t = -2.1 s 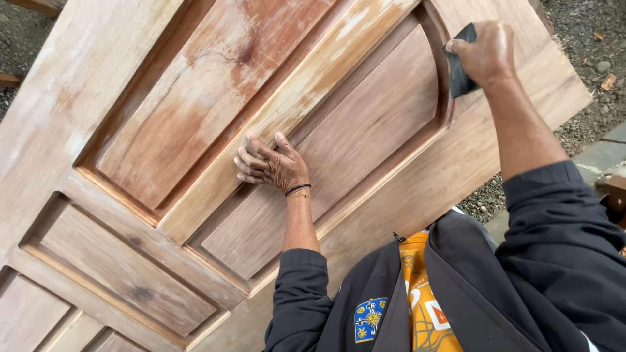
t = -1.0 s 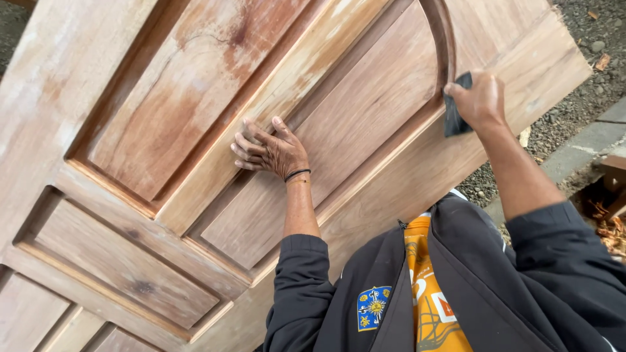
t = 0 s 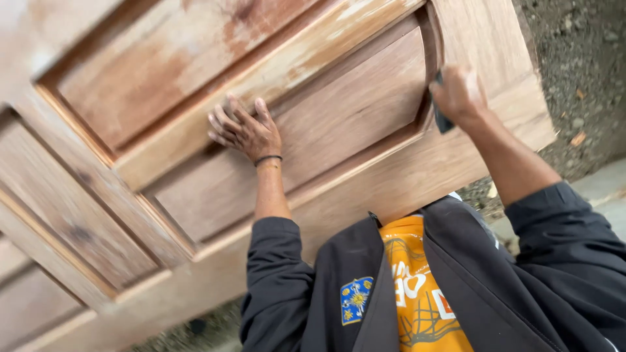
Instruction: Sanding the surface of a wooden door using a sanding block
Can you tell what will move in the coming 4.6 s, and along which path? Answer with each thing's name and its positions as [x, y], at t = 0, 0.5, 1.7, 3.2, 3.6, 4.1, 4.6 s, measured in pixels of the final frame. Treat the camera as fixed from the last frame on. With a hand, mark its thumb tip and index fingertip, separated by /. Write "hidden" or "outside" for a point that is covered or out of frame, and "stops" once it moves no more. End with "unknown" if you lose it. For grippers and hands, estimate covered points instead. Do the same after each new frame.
dark folded sandpaper pad: [441, 108] [423, 122] [415, 128] [376, 138] [395, 133] [391, 131] [394, 122]
left hand: [259, 101]/[231, 97] [345, 190]/[321, 197] [401, 175]/[383, 193] [405, 174]/[390, 191] [404, 172]/[389, 191] [408, 175]/[391, 193] [411, 180]/[395, 197]
right hand: [432, 85]/[442, 77] [423, 121]/[423, 114] [407, 130]/[413, 119] [381, 137]/[383, 128] [398, 129]/[401, 129] [388, 127]/[394, 126] [394, 121]/[396, 118]

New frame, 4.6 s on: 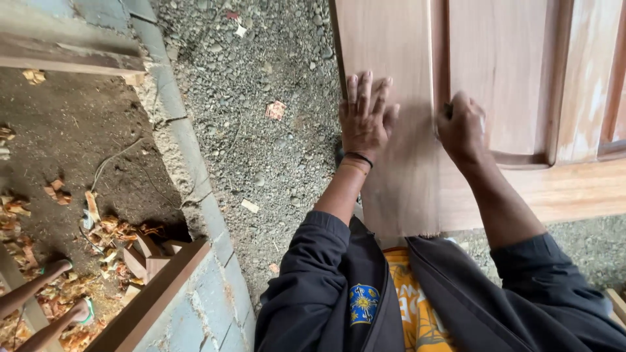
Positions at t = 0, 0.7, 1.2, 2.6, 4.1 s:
dark folded sandpaper pad: [447, 110] [449, 2] [451, 93] [451, 140] [442, 130]
left hand: [397, 106]/[389, 79] [396, 104]/[392, 76] [398, 104]/[390, 78] [393, 122]/[382, 101] [393, 153]/[381, 134]
right hand: [447, 111]/[454, 113] outside [448, 92]/[456, 96] [454, 135]/[450, 138] [443, 129]/[442, 129]

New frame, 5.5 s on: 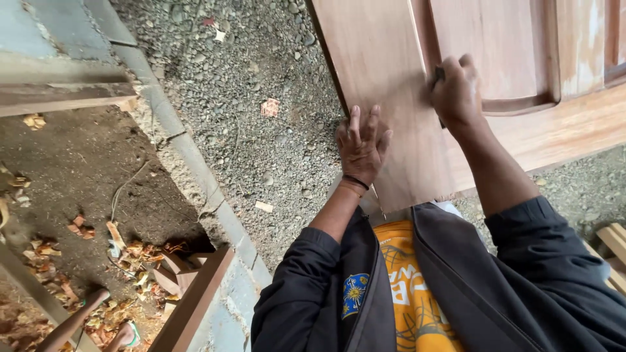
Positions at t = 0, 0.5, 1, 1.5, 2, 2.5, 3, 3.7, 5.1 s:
dark folded sandpaper pad: [439, 78] [431, 52] outside [441, 58] [439, 87] [476, 86] [440, 128] [419, 65] [431, 46]
left hand: [390, 131]/[376, 109] [389, 134]/[375, 111] [386, 130]/[375, 106] [387, 130]/[374, 105] [385, 132]/[372, 107] [399, 126]/[388, 109] [444, 105]/[428, 111] [421, 68]/[418, 68] [416, 9]/[415, 15]
right hand: [444, 77]/[445, 77] [443, 47]/[440, 51] outside [440, 48]/[445, 47] [442, 85]/[444, 84] [475, 59]/[480, 57] [460, 115]/[460, 97] [618, 36]/outside [624, 16]/outside

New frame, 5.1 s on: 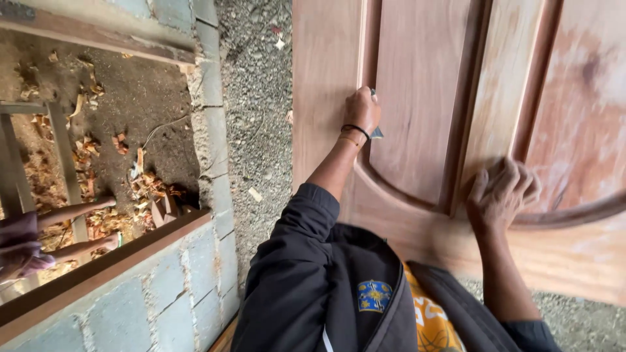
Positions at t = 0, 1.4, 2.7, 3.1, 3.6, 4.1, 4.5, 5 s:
dark folded sandpaper pad: [376, 129] [370, 133] [352, 192] [352, 183] [351, 180] [350, 158] [348, 144] [347, 132]
left hand: [370, 97]/[371, 101] [363, 144]/[368, 140] [358, 170]/[353, 172] [350, 157]/[353, 154] [351, 155]/[353, 152] [353, 130]/[352, 130] [350, 117]/[352, 116] [351, 103]/[351, 101]

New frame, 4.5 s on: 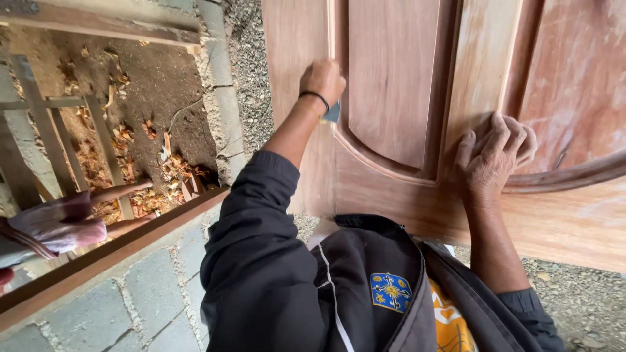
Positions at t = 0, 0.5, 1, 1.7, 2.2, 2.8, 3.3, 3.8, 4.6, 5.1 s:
dark folded sandpaper pad: [333, 111] [329, 98] [328, 11] [330, 156] [347, 163] [380, 168] [359, 146] [398, 178] [398, 173] [441, 188]
left hand: [332, 81]/[335, 80] [330, 66]/[331, 63] outside [336, 134]/[328, 133] [347, 143]/[344, 144] [322, 163]/[315, 147] [326, 163]/[306, 145] [327, 163]/[307, 143] stops
right hand: [471, 136]/[494, 116] [475, 133]/[497, 111] [470, 134]/[494, 113] [472, 136]/[494, 122] [460, 147]/[482, 127] [369, 161]/[372, 152] [343, 133]/[345, 132] [375, 163]/[379, 163] [374, 161]/[375, 161] [411, 179]/[418, 183]

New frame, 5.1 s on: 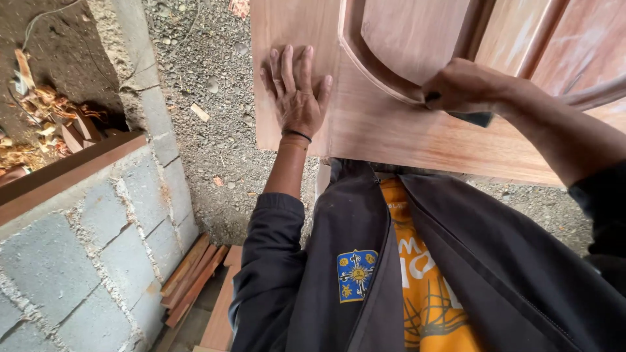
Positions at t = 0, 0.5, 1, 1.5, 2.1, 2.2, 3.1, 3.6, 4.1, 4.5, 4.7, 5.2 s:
dark folded sandpaper pad: [467, 114] [481, 116] [560, 99] [476, 158] [471, 178] [470, 184] [482, 184] [479, 206] [438, 134] [450, 135] [452, 138] [457, 100]
left hand: [330, 78]/[309, 49] [329, 76]/[309, 50] [426, 130]/[436, 102] [414, 138]/[433, 110] [429, 145]/[448, 110] [430, 146]/[448, 109] [434, 138]/[443, 105] [442, 110]/[431, 107] [391, 32]/[386, 33] [332, 24]/outside [337, 22]/outside [335, 17]/outside
right hand: [432, 105]/[439, 110] [440, 103]/[443, 110] [560, 75]/[568, 73] [484, 136]/[485, 142] [472, 166]/[482, 158] [474, 171]/[480, 165] [500, 174]/[497, 171] [496, 196]/[493, 194] [441, 139]/[449, 128] [436, 135]/[444, 114] [439, 142]/[445, 119] [444, 125]/[449, 95]

